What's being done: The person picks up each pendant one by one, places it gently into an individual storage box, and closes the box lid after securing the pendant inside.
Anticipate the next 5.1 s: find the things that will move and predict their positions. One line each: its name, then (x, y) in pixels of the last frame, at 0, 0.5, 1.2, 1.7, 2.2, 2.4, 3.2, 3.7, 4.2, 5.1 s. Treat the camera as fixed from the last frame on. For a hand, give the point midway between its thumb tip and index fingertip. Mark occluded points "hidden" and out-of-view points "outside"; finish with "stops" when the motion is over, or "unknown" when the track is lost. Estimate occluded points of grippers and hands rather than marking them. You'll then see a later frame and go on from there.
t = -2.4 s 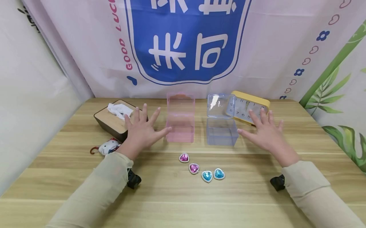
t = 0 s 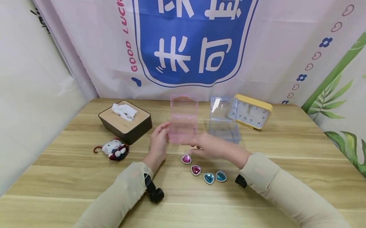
pink heart pendant: (186, 159) (186, 159) (185, 160) (187, 158) (187, 157) (188, 152) (186, 133) (185, 127) (184, 130) (185, 138)
right hand: (180, 148) (179, 156) (177, 161) (181, 161) (182, 157) (182, 152) (181, 131) (180, 126) stops

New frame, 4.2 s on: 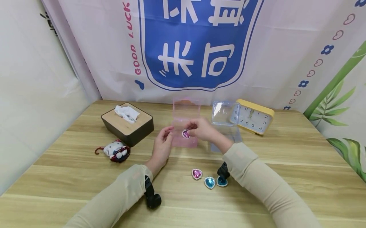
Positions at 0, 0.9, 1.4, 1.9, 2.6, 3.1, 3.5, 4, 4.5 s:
pink heart pendant: (186, 134) (186, 142) stops
pink heart pendant: (197, 174) (197, 174) (197, 174) (197, 174) (197, 174) (195, 173) (196, 171) (196, 169) (196, 162)
right hand: (182, 131) (182, 130) (182, 142) (186, 155) (188, 170) (189, 173) (192, 172) (192, 168) (192, 160)

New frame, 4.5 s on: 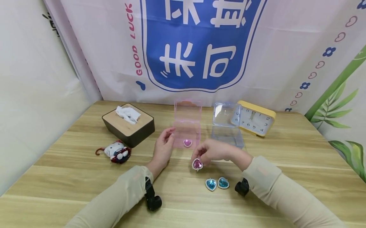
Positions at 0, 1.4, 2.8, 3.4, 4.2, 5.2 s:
pink heart pendant: (197, 164) (186, 132) (178, 139) stops
left hand: (170, 132) (170, 132) (169, 132) (184, 129) (210, 135) (212, 135)
right hand: (193, 161) (183, 131) (186, 132) (199, 151) (205, 178) (204, 183)

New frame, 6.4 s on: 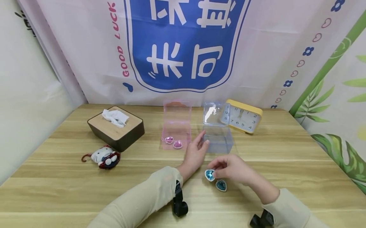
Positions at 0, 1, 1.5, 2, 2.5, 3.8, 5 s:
blue heart pendant: (210, 175) (214, 140) (214, 135) (213, 143) (213, 148) stops
right hand: (206, 172) (211, 138) (211, 132) (209, 137) (210, 135) (211, 161) (214, 186)

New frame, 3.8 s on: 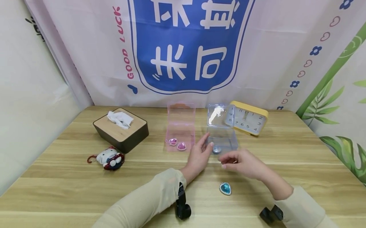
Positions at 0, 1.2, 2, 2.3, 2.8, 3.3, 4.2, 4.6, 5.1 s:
blue heart pendant: (225, 188) (226, 188) (225, 186) (223, 186) (220, 185) (221, 179) (220, 161) (220, 154) (221, 146)
right hand: (215, 163) (218, 188) (220, 186) (218, 186) (215, 181) (215, 173) (217, 157) (218, 150) (219, 144)

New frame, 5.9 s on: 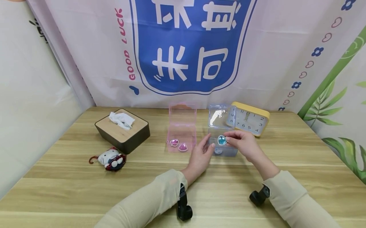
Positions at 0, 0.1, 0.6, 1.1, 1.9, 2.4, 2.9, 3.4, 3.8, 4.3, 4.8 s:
blue heart pendant: (222, 140) (222, 140) (221, 142) (225, 149) stops
clear blue storage box lid: (222, 117) (222, 117) (222, 117) (222, 117) (222, 117) (222, 117) (222, 117) (222, 117) (222, 117) (224, 119) (225, 124)
right hand: (221, 137) (221, 136) (219, 138) (219, 138) (229, 125) (234, 119) (233, 115) (231, 112) (232, 112) (234, 115) (234, 122)

